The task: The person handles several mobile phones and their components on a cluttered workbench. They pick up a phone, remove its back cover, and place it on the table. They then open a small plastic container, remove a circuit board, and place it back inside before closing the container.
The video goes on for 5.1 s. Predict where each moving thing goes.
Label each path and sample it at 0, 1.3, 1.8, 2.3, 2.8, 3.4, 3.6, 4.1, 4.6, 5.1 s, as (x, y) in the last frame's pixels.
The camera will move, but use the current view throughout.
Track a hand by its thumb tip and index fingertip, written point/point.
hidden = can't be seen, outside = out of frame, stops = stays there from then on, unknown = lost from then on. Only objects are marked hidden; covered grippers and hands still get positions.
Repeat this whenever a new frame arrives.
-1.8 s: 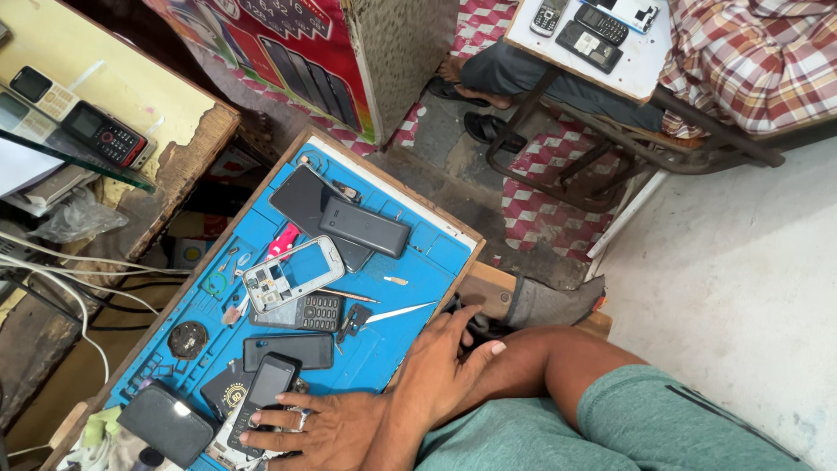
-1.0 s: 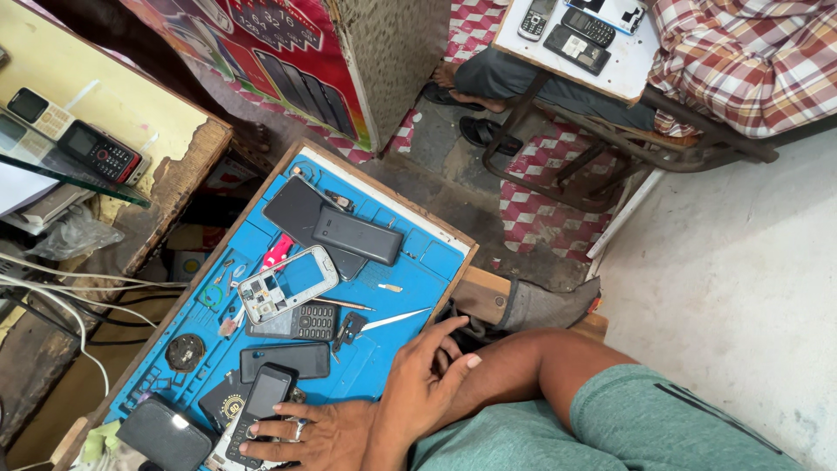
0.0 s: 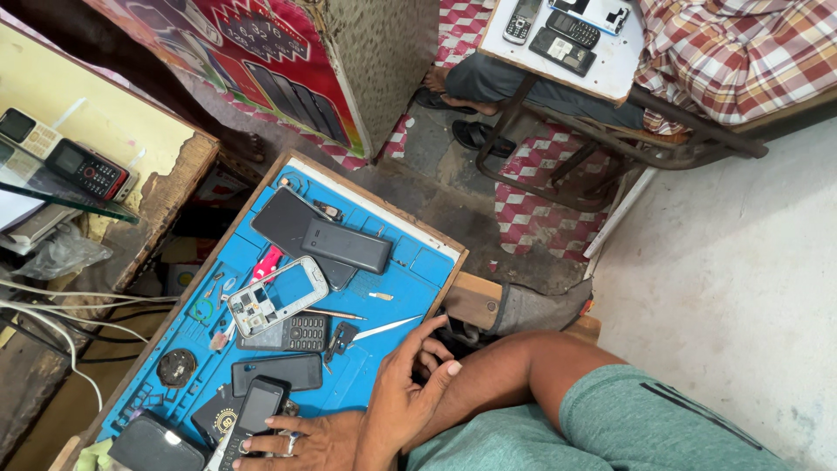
translucent plastic container with hinged lid: hidden outside outside outside outside (337, 363) (340, 344) (336, 341) (337, 355) (326, 353)
left hand: (457, 363)/(442, 318) (404, 396)/(396, 383) (377, 407)/(365, 387) outside (265, 430)/(189, 423) (373, 400)/(308, 350) (371, 387)/(301, 338) (365, 405)/(278, 365) (361, 415)/(338, 382) (357, 404)/(341, 397)
right hand: outside/(244, 470) (326, 322)/(292, 283) (374, 251)/(357, 205) unknown

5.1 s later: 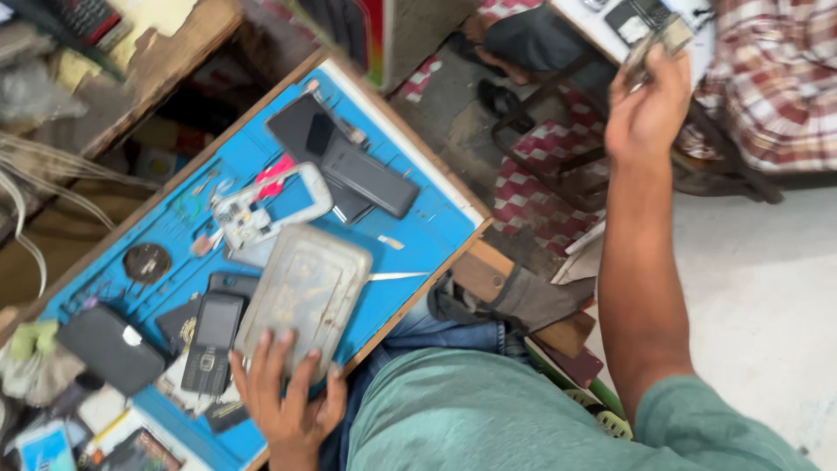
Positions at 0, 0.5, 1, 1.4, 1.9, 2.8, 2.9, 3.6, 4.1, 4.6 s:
translucent plastic container with hinged lid: (303, 301) (313, 278) (319, 272) (315, 272) (309, 272) (288, 293) (287, 293) (288, 289) (286, 290) (279, 298)
phone circuit board with metal shields: (657, 48) (400, 242) (394, 229) (389, 239) (388, 229) (331, 267) (315, 269) (303, 250) (287, 298) (290, 306)
left hand: (332, 362)/(317, 351) (339, 344)/(269, 311) (337, 343)/(260, 316) (336, 340)/(251, 314) (334, 344)/(252, 314) (251, 347)/(213, 317) (251, 347)/(214, 315) (250, 352)/(210, 320) stops
right hand: (660, 55)/(663, 41) (374, 262)/(375, 237) (370, 250)/(383, 235) (362, 249)/(371, 236) (360, 246)/(376, 239) (334, 285)/(300, 259) (324, 286)/(282, 259) (323, 259)/(294, 232) (296, 307)/(272, 290) (319, 299)/(306, 294)

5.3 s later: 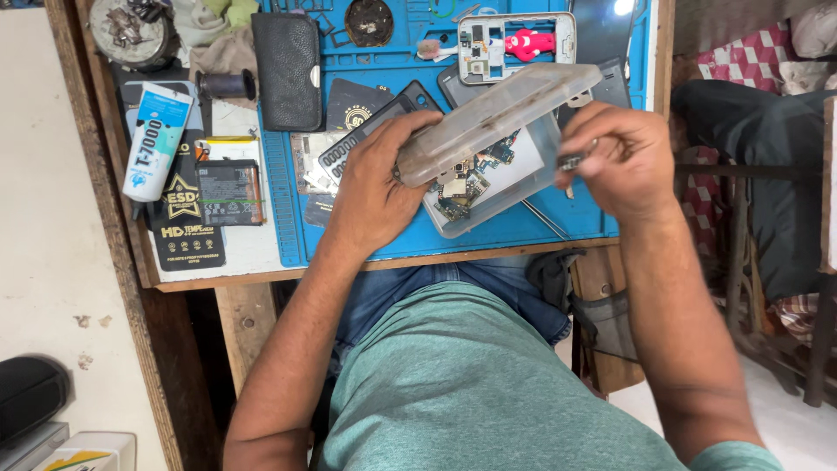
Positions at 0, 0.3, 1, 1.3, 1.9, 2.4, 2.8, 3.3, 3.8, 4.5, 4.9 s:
translucent plastic container with hinged lid: (494, 154) (505, 153) (504, 176) stops
small black phone component: (570, 162) (657, 121) outside outside hidden hidden hidden hidden hidden hidden hidden
left hand: (438, 168)/(438, 114) (439, 174)/(446, 120) (428, 189)/(459, 141) (432, 188)/(458, 143) (429, 190)/(457, 144) (424, 193)/(456, 144) (422, 194)/(458, 142) (429, 192)/(459, 141) (425, 195)/(458, 141) (423, 195)/(454, 139) (431, 192)/(454, 139)
right hand: (573, 163)/(564, 148) (679, 120)/(669, 106) outside (522, 19)/outside outside outside outside outside outside outside outside

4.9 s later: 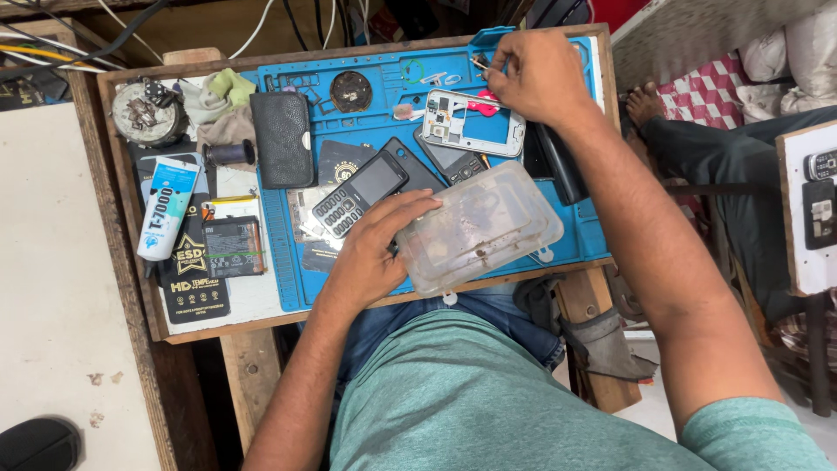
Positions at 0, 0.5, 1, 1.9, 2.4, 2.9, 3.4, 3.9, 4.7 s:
translucent plastic container with hinged lid: (480, 228) (482, 229) (466, 225) (465, 230) (464, 228) (463, 229) (469, 228) (503, 240) (503, 240)
phone circuit board with metal shields: hidden hidden hidden (465, 222) (464, 233) (427, 234) (445, 249) (546, 252) (505, 232)
blue mat compartment lid: (490, 37) (492, 53) (516, 72) stops
left hand: (418, 246)/(436, 201) (418, 253)/(439, 200) (411, 231)/(424, 187) (411, 216)/(423, 186) (414, 207)/(423, 184) (415, 209)/(423, 184) (417, 216)/(423, 185) (467, 328)/(459, 219) (481, 253)/(491, 207)
right hand: (491, 77)/(500, 72) (504, 76)/(505, 60) (591, 141)/(591, 138) (483, 232)/(483, 220) (490, 224)/(483, 215) (491, 212)/(487, 190) (462, 259)/(468, 251) (556, 270)/(575, 270) (511, 250)/(529, 235)

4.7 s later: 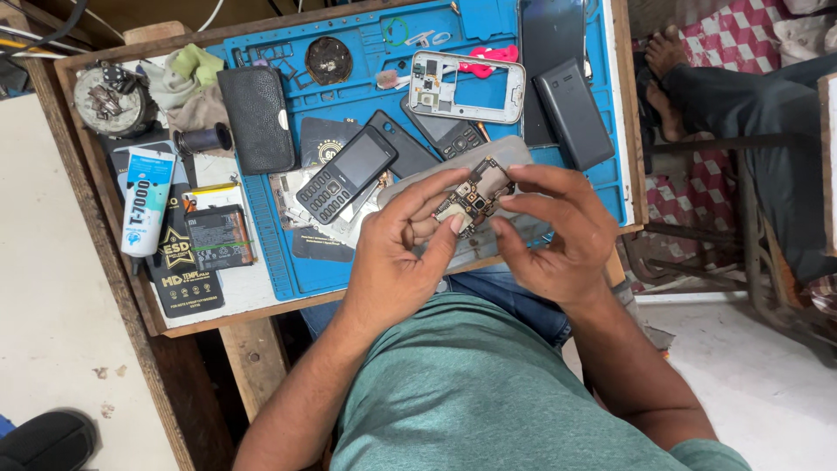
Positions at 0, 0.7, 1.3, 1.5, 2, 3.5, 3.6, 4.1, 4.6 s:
phone circuit board with metal shields: (473, 198) (480, 190) (480, 190) (474, 187) (471, 181) (464, 199) (450, 206) (367, 293) (391, 302)
blue mat compartment lid: (487, 16) (487, 16) (487, 16) (487, 16) (487, 16) (487, 16) (487, 16) (487, 16) outside
left hand: (457, 223)/(462, 170) (475, 226)/(470, 158) (474, 226)/(466, 158) (466, 221)/(460, 156) (454, 220)/(460, 165) (455, 203)/(458, 191) (437, 204)/(439, 194) (368, 279)/(380, 280) (417, 303)/(422, 283)
right hand: (491, 215)/(509, 197) (490, 202)/(492, 191) (491, 194)/(499, 191) (519, 186)/(525, 178) (601, 165)/(582, 159) (511, 186)/(507, 185) (533, 159)/(525, 164) (544, 31)/(520, 41) (526, 16)/outside

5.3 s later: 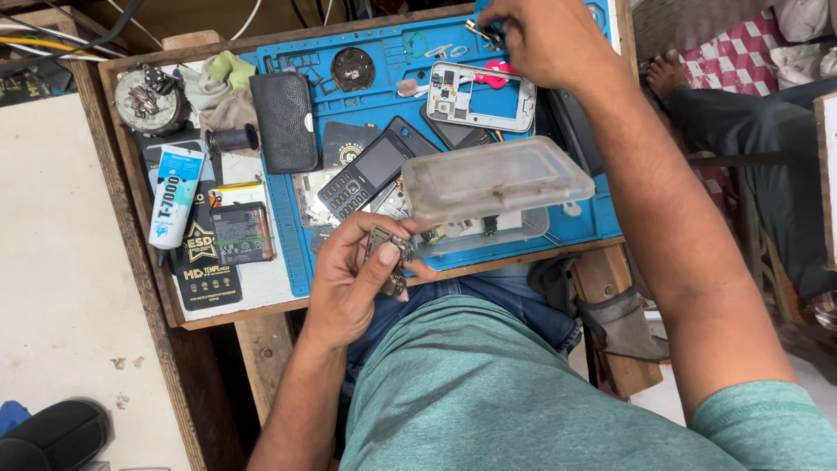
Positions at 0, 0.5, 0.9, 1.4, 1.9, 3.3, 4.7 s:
translucent plastic container with hinged lid: (494, 194) (484, 195) (486, 186) (493, 182) (484, 182) (487, 203) (398, 177)
phone circuit board with metal shields: (390, 259) (395, 218) (432, 200) (452, 195) hidden hidden hidden
left hand: (389, 246)/(400, 237) (397, 206)/(406, 193) (426, 189)/(441, 175) (430, 205)/(460, 151) (485, 240)/(508, 185) (433, 264)/(422, 206) (350, 235)/(321, 173)
right hand: (512, 31)/(484, 17) (516, 41)/(516, 32) (551, 175)/(554, 147) (556, 136)/(557, 124) (543, 141)/(543, 130) (534, 248)/(527, 175) (474, 195)/(447, 103)

